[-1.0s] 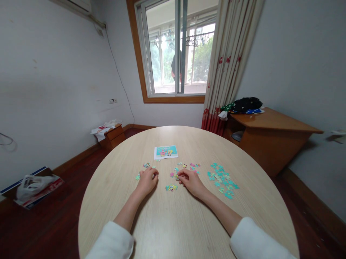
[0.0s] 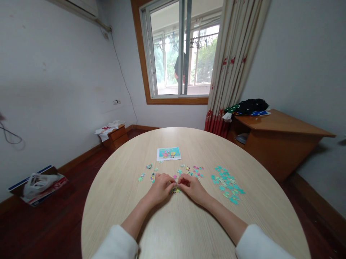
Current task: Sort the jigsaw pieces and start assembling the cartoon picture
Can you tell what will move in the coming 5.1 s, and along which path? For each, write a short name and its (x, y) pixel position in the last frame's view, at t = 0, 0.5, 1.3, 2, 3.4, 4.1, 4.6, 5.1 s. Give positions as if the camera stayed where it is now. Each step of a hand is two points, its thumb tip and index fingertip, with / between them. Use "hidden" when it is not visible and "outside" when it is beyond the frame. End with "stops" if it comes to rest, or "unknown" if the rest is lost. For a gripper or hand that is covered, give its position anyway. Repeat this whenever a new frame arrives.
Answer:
left hand: (174, 184)/(175, 185) (157, 171)/(157, 176) (140, 170)/(141, 172) (136, 169)/(136, 172) (144, 173)/(147, 173) (147, 176)/(152, 178) (147, 174)/(151, 175) (145, 173)/(151, 173)

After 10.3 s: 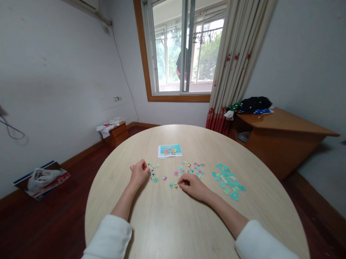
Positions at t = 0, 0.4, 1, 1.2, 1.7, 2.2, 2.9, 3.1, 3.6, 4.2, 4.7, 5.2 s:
yellow cartoon face jigsaw piece: (189, 165) (189, 165) (189, 165) (189, 165) (189, 165) (187, 168) (187, 172) (189, 172) (182, 173) (179, 174) stops
left hand: (146, 168)/(146, 169) (146, 168)/(146, 169) (146, 168)/(145, 170) (150, 167)/(145, 170) (153, 167)/(145, 172) (155, 167)/(145, 172) (154, 167)/(146, 172) (153, 166)/(147, 171) (173, 176)/(176, 174) (174, 176)/(177, 177) (176, 177)/(177, 181) (174, 176)/(176, 176)
right hand: (182, 184)/(179, 187) (183, 184)/(179, 187) (182, 181)/(180, 184) (183, 180)/(180, 183) (194, 168)/(191, 164) (190, 170)/(187, 169) (188, 172)/(187, 173) (190, 169)/(189, 173) (183, 173)/(183, 178) (180, 173)/(178, 179) (179, 174)/(178, 179) (180, 174)/(181, 181)

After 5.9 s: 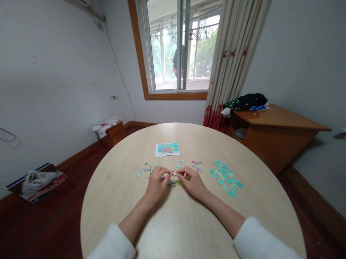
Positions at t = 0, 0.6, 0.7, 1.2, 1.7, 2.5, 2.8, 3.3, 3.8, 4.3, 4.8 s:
yellow cartoon face jigsaw piece: (175, 173) (175, 174) (175, 174) (175, 175) (174, 175) (174, 176) (174, 181) stops
left hand: (169, 174)/(172, 176) (170, 175)/(172, 177) (170, 175)/(172, 177) (170, 175)/(171, 177) (169, 175)/(171, 177) (169, 176)/(171, 179) (171, 180)/(171, 183) (171, 188)/(170, 192) stops
right hand: (178, 174)/(176, 175) (177, 175)/(176, 175) (177, 175)/(176, 176) (177, 175)/(176, 175) (178, 175)/(176, 176) (178, 177)/(176, 178) (177, 182)/(177, 184) (181, 189)/(179, 192) stops

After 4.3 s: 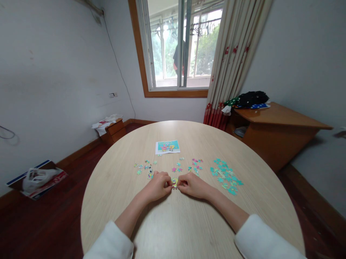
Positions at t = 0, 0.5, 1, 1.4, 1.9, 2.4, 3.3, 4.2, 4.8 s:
left hand: (170, 187)/(171, 190) (171, 186)/(172, 189) (171, 185)/(172, 189) (173, 185)/(175, 184) (174, 185)/(176, 186) (174, 185)/(175, 186) (166, 181)/(175, 185) (165, 182)/(173, 182) (155, 167)/(155, 169)
right hand: (181, 187)/(180, 191) (181, 187)/(180, 191) (181, 187)/(180, 191) (180, 187)/(180, 191) (180, 187)/(178, 189) (180, 186)/(175, 188) (181, 183)/(173, 187) (181, 184)/(173, 187) (188, 168)/(183, 168)

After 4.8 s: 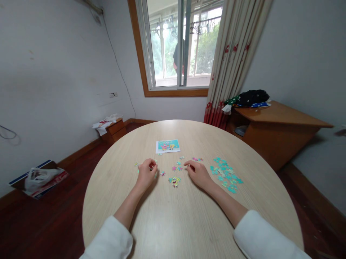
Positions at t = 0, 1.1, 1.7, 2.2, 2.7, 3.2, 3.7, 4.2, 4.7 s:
left hand: (156, 166)/(156, 168) (153, 167)/(151, 169) (152, 165)/(152, 167) (142, 163)/(140, 165) (139, 160)/(139, 165) (140, 164)/(140, 163) (141, 166)/(140, 166) (143, 167)/(139, 168) (145, 161)/(144, 161)
right hand: (188, 167)/(184, 167) (199, 161)/(195, 159) stops

